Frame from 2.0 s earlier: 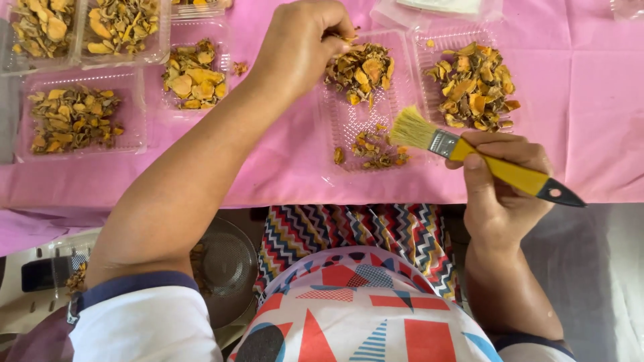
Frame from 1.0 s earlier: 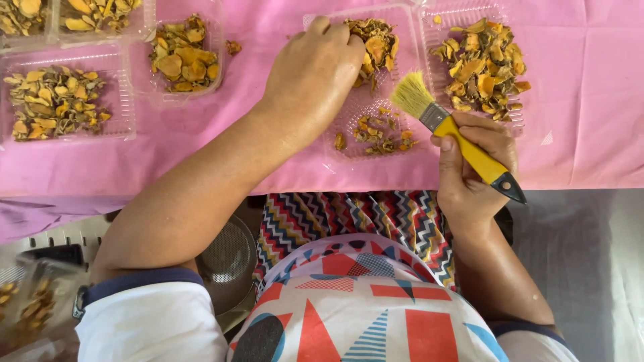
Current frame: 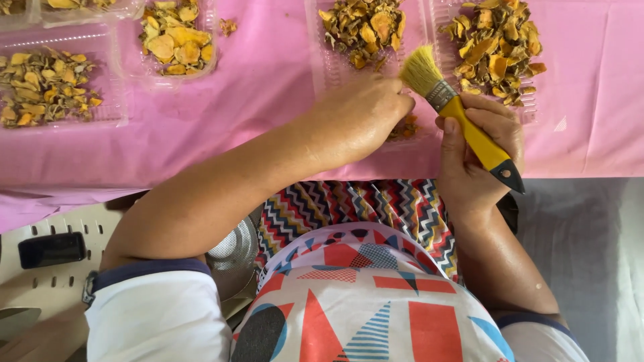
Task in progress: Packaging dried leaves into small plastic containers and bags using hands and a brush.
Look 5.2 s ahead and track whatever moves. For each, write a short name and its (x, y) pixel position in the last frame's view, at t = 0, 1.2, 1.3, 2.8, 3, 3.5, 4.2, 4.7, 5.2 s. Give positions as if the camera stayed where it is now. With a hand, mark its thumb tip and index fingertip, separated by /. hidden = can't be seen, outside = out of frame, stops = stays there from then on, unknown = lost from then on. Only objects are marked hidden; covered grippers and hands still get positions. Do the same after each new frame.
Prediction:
yellow-handled paintbrush: (464, 122) (460, 122) (458, 121) (500, 127) (478, 131) (524, 124) (490, 108) (480, 112) (475, 118)
pinch of dried leaf bits: (401, 127) (372, 131) (369, 134) (373, 86) (379, 86) (373, 73) (381, 5) hidden hidden
left hand: (399, 113)/(392, 122) (325, 114)/(360, 138) (325, 124)/(355, 143) (375, 102)/(386, 80) (380, 103)/(396, 85) (374, 88)/(386, 63) (345, 9)/outside (347, 106)/(381, 83) (362, 104)/(375, 107)
right hand: (449, 114)/(466, 110) (454, 122)/(469, 117) (453, 121)/(467, 116) (488, 122)/(505, 115) (465, 126)/(475, 117) (513, 120)/(531, 109) (476, 104)/(496, 93) (474, 110)/(488, 103) (471, 120)/(487, 111)

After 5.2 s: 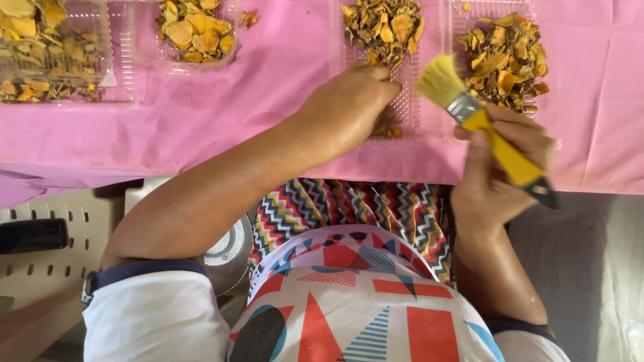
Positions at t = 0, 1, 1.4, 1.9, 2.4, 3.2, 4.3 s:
yellow-handled paintbrush: (486, 131) (450, 127) (448, 127) (449, 125) (447, 123) (459, 125) (487, 161)
left hand: (373, 109)/(385, 112) (337, 117)/(364, 139) (308, 118)/(337, 127) (346, 120)/(360, 132) (324, 112)/(340, 132) (349, 115)/(364, 131) (400, 91)/(409, 78)
right hand: (482, 132)/(498, 125) (441, 131)/(458, 124) (441, 131)/(457, 126) (441, 129)/(456, 124) (440, 129)/(455, 121) (455, 126)/(468, 123) (479, 162)/(492, 151)

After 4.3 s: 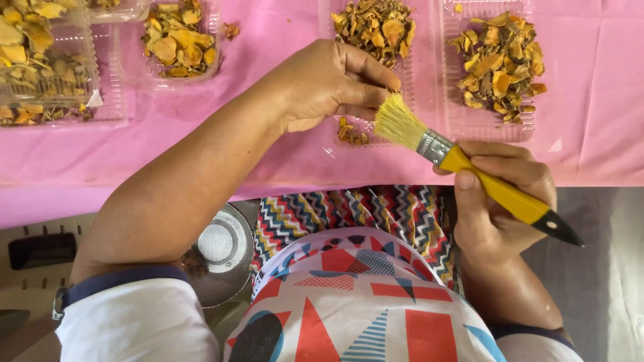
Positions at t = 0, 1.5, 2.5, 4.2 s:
yellow-handled paintbrush: (473, 171) (467, 130) (463, 130) (463, 146)
left hand: (387, 101)/(395, 87) (368, 142)/(367, 150) (369, 121)/(380, 134) (361, 49)/(366, 51)
right hand: (466, 172)/(479, 161) (460, 127)/(473, 124) (457, 127)/(470, 128) (458, 145)/(473, 141)

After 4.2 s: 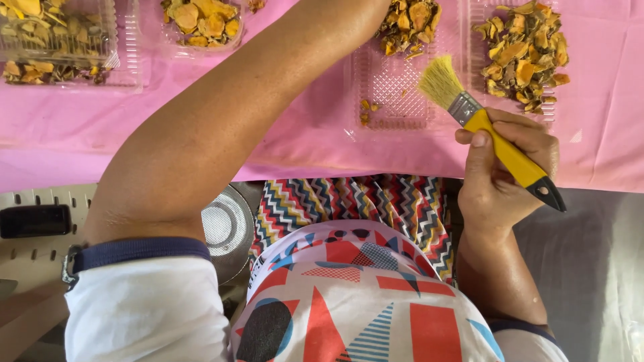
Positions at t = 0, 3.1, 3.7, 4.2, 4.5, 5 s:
yellow-handled paintbrush: (489, 134) (478, 68) (519, 136) (603, 72) (573, 35) (540, 7)
clear clamshell container with two piles of dried leaves: (453, 53) (452, 74) (414, 95) (450, 81) (441, 60) (400, 58)
left hand: (386, 33)/(391, 36) outside/(353, 17) (312, 149)/(304, 160) (378, 189)/(415, 178) (394, 160)/(446, 130) (397, 133)/(420, 126)
right hand: (484, 133)/(500, 129) (442, 85)/(447, 74) (499, 143)/(492, 126) (573, 77)/(580, 63) (542, 46)/(547, 26) (505, 24)/(509, 6)

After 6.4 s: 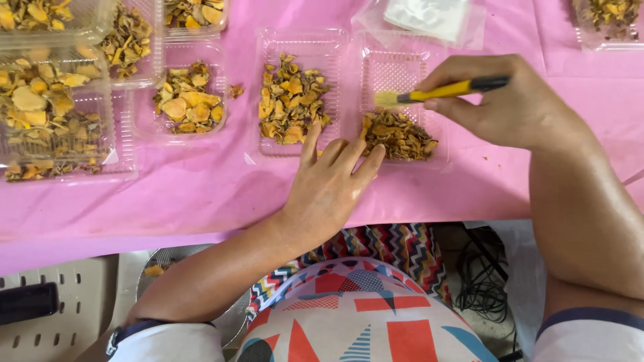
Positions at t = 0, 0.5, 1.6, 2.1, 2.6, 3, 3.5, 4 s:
yellow-handled paintbrush: (443, 92) (307, 76) (281, 123) stops
left hand: (350, 171)/(378, 149) (313, 79)/(299, 79) (307, 43)/(316, 30) outside outside outside (385, 25)/outside (379, 53)/outside
right hand: (427, 100)/(420, 88) (330, 110)/(307, 94) outside outside outside outside outside outside

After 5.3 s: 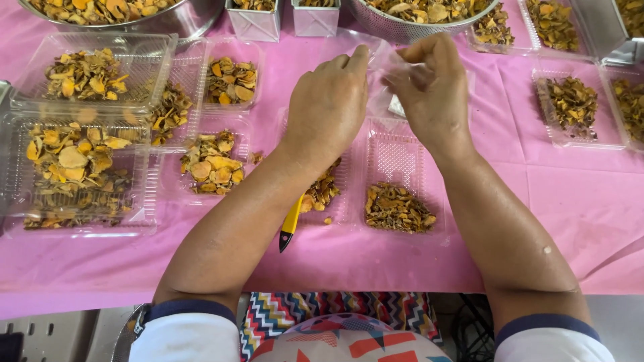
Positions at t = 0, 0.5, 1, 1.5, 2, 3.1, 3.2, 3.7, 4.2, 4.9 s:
small clear plastic bag: (382, 70) (385, 66) (398, 58) (394, 86) (403, 78) (396, 90) (393, 91) (383, 103) (406, 112) (389, 136)
left hand: (360, 80)/(362, 47) (373, 90)/(374, 90) (388, 88)/(395, 25) (375, 136)/(403, 22) (374, 143)/(401, 21) (374, 153)/(393, 35) (374, 152)/(391, 36) (363, 142)/(389, 56) (392, 161)/(406, 45) (385, 181)/(407, 62)
right hand: (388, 67)/(406, 62) (401, 63)/(400, 63) (414, 58)/(403, 56) (415, 108)/(384, 44) (392, 87)/(399, 78) (391, 109)/(374, 74) (399, 108)/(383, 88) (418, 92)/(421, 68) (423, 151)/(432, 116) (420, 158)/(412, 140)

